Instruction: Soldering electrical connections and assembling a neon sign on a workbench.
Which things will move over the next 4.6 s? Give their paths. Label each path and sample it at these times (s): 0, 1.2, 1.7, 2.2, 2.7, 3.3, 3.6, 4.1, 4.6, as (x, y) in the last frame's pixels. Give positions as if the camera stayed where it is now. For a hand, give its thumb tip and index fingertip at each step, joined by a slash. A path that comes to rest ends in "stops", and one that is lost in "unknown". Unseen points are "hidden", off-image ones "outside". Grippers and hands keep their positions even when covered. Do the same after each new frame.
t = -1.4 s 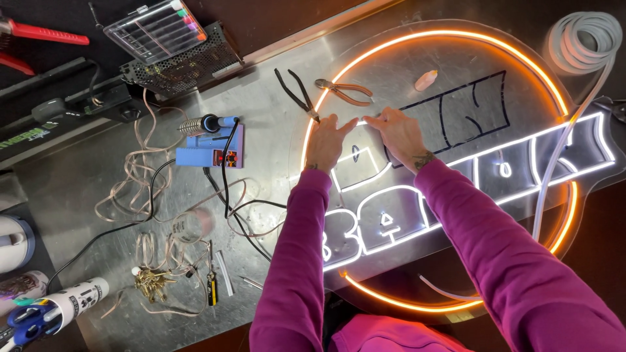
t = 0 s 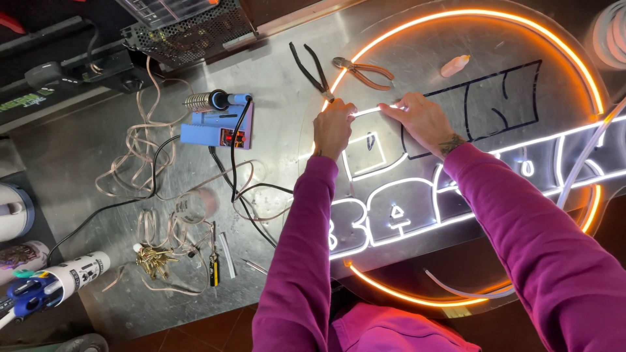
left hand: (351, 117)/(355, 112) (348, 117)/(361, 114) (348, 128)/(347, 103) (345, 128)/(352, 108) (361, 125)/(374, 102) (377, 141)/(378, 98) (383, 142)/(388, 98) (390, 139)/(385, 98) (390, 139)/(384, 99)
right hand: (401, 108)/(378, 107) (399, 106)/(377, 106) (399, 107)/(377, 107) (399, 106)/(379, 106) (404, 104)/(386, 104) (400, 104)/(395, 102) (401, 101)/(404, 99) (403, 101)/(403, 93) (407, 104)/(405, 86)

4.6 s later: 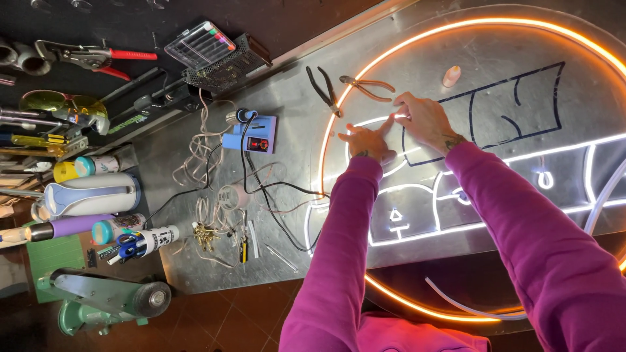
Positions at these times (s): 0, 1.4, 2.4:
right hand: (400, 121)/(398, 105) (506, 262)/(510, 250) (401, 127)/(404, 116)

